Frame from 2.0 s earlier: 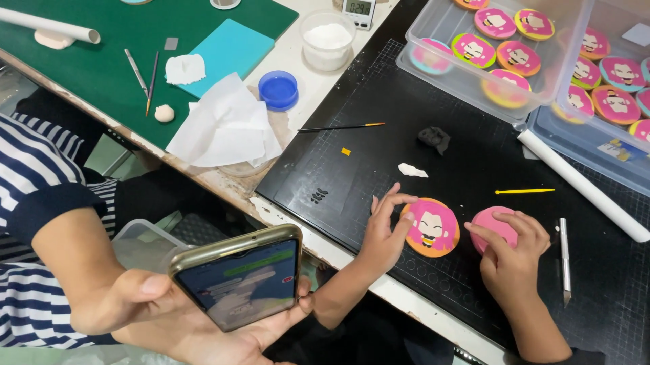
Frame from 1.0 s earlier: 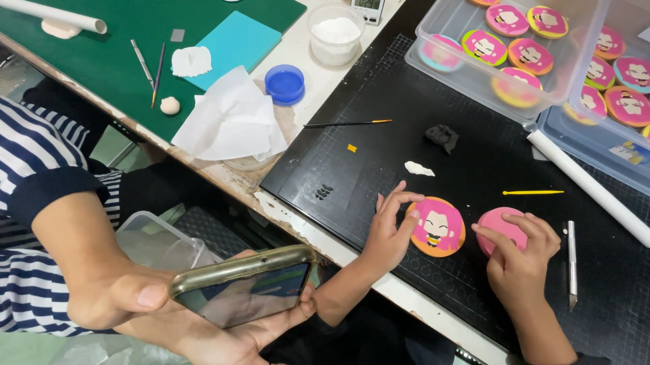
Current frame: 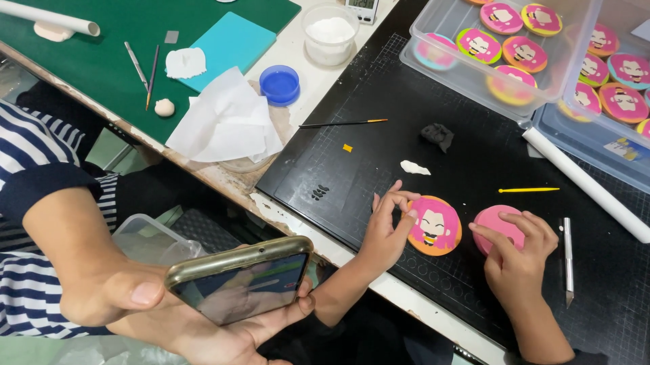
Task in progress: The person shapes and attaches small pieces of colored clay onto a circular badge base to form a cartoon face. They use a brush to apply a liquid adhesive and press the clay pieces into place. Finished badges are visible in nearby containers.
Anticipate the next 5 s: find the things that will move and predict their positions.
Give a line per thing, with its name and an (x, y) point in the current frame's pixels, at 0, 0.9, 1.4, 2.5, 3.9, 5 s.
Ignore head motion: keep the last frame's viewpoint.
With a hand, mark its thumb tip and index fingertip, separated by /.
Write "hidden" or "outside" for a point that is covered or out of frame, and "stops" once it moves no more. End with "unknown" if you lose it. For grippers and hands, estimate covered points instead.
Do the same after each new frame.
left hand: (417, 213)/(407, 215) (416, 214)/(407, 218) (421, 219)/(412, 221) (417, 217)/(407, 221) (406, 207)/(404, 214) (403, 206)/(403, 208)
right hand: (508, 239)/(476, 228) (510, 241)/(477, 229) (513, 242)/(478, 229) (514, 241)/(479, 230) (477, 233)/(469, 220) (452, 251)/(437, 228)

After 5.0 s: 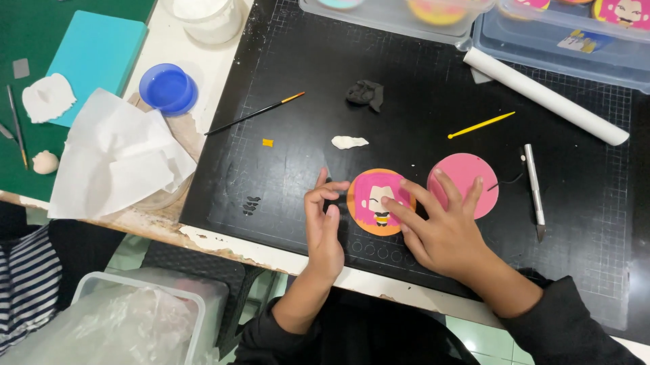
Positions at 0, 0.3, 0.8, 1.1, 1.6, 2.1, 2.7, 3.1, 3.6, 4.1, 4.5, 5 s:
thin black paintbrush: (255, 114) (255, 114) (255, 114) (255, 114) (255, 114) (255, 114) (253, 104) (160, 52) (179, 54) (188, 41) (191, 45) (458, 179)
left hand: (331, 203)/(335, 202) (329, 205)/(335, 202) (329, 207)/(335, 201) (383, 234)/(360, 184) (386, 241)/(369, 188) (387, 241)/(362, 186) (332, 236)/(327, 220) (327, 237)/(324, 223) (325, 234)/(323, 220) (323, 231)/(321, 217) (321, 227)/(319, 214) (372, 231)/(350, 192)
right hand: (408, 224)/(385, 203) (397, 224)/(379, 205) (394, 223)/(377, 200) (395, 221)/(377, 200) (408, 216)/(388, 198) (482, 134)/(474, 124) (271, 98)/(267, 97) (166, 72)/(163, 73) (182, 67)/(180, 71) (178, 54)/(187, 62) (186, 61)/(190, 69) (425, 179)/(439, 183)

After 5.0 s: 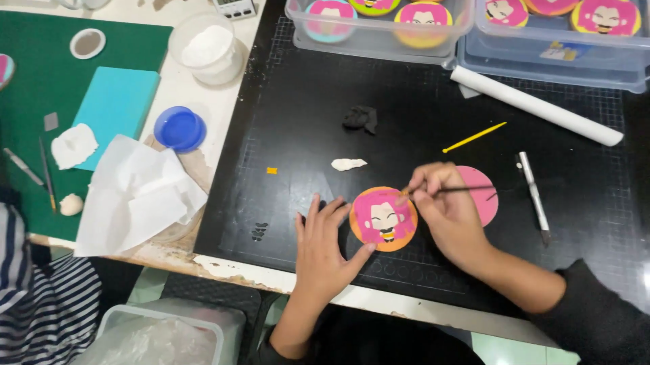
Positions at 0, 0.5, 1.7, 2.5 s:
thin black paintbrush: (447, 190) (450, 228) (468, 230) (470, 230)
left hand: (374, 245)/(351, 209) (390, 253)/(362, 207) stops
right hand: (419, 191)/(431, 194) (400, 226)/(417, 230) (414, 223)/(431, 230) (414, 222)/(430, 230)

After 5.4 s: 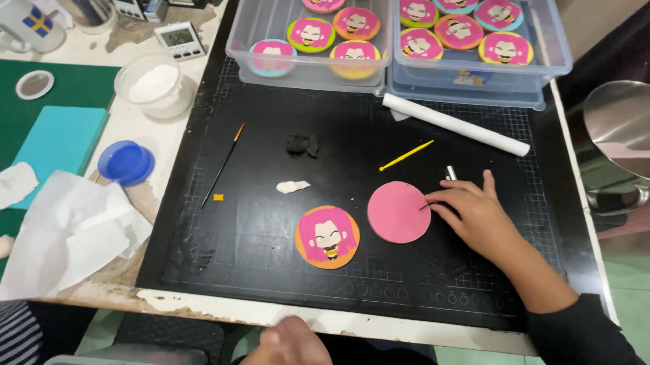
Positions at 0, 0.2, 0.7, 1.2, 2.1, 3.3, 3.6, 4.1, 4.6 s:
thin black clay strand: (430, 204) (410, 208) (398, 211) stops
lump of black clay: (303, 145) (303, 145) (303, 145) (309, 153) (315, 147) (315, 154) (304, 155) stops
left hand: (286, 339)/(292, 354) (277, 301)/(281, 299) (275, 274)/(281, 270) (302, 172)/(308, 140) (317, 149)/(318, 142) (325, 159)/(323, 151) (323, 156)/(324, 145) (301, 256)/(316, 251) (311, 239)/(334, 234)
right hand: (436, 211)/(428, 202) (419, 214)/(416, 212) (411, 212)/(404, 206) (317, 159)/(319, 155) (324, 144)/(324, 142) (353, 161)/(353, 152) (375, 200)/(376, 204) (366, 275)/(352, 275) (362, 297)/(346, 287)

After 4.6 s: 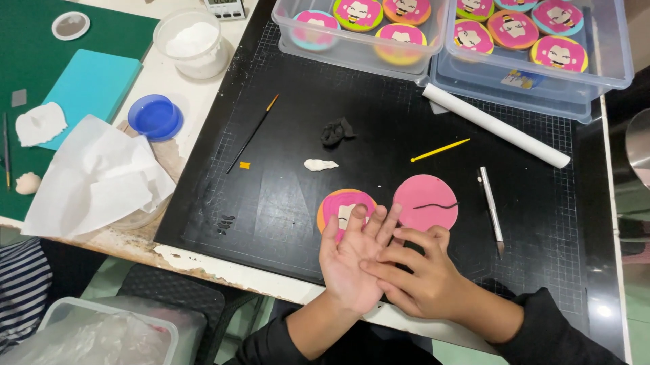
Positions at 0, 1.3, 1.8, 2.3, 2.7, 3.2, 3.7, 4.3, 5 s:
left hand: (337, 216)/(361, 214) (328, 219)/(353, 210) (324, 219)/(351, 209) (325, 217)/(351, 209) (328, 217)/(356, 207) stops
right hand: (382, 280)/(366, 268) (388, 303)/(363, 280) (395, 308)/(368, 280) (399, 309)/(370, 279) (395, 300)/(367, 267) (400, 295)/(377, 255) (391, 306)/(363, 265) (390, 314)/(362, 267) (401, 301)/(369, 259)

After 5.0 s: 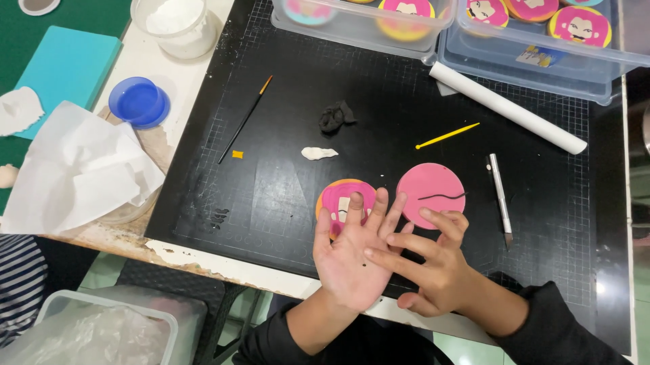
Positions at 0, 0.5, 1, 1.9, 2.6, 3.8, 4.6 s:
right hand: (405, 304)/(371, 257) (401, 300)/(368, 255) (396, 308)/(369, 265) (389, 317)/(363, 269) (396, 318)/(368, 269) (400, 310)/(368, 264) (394, 318)/(363, 272)

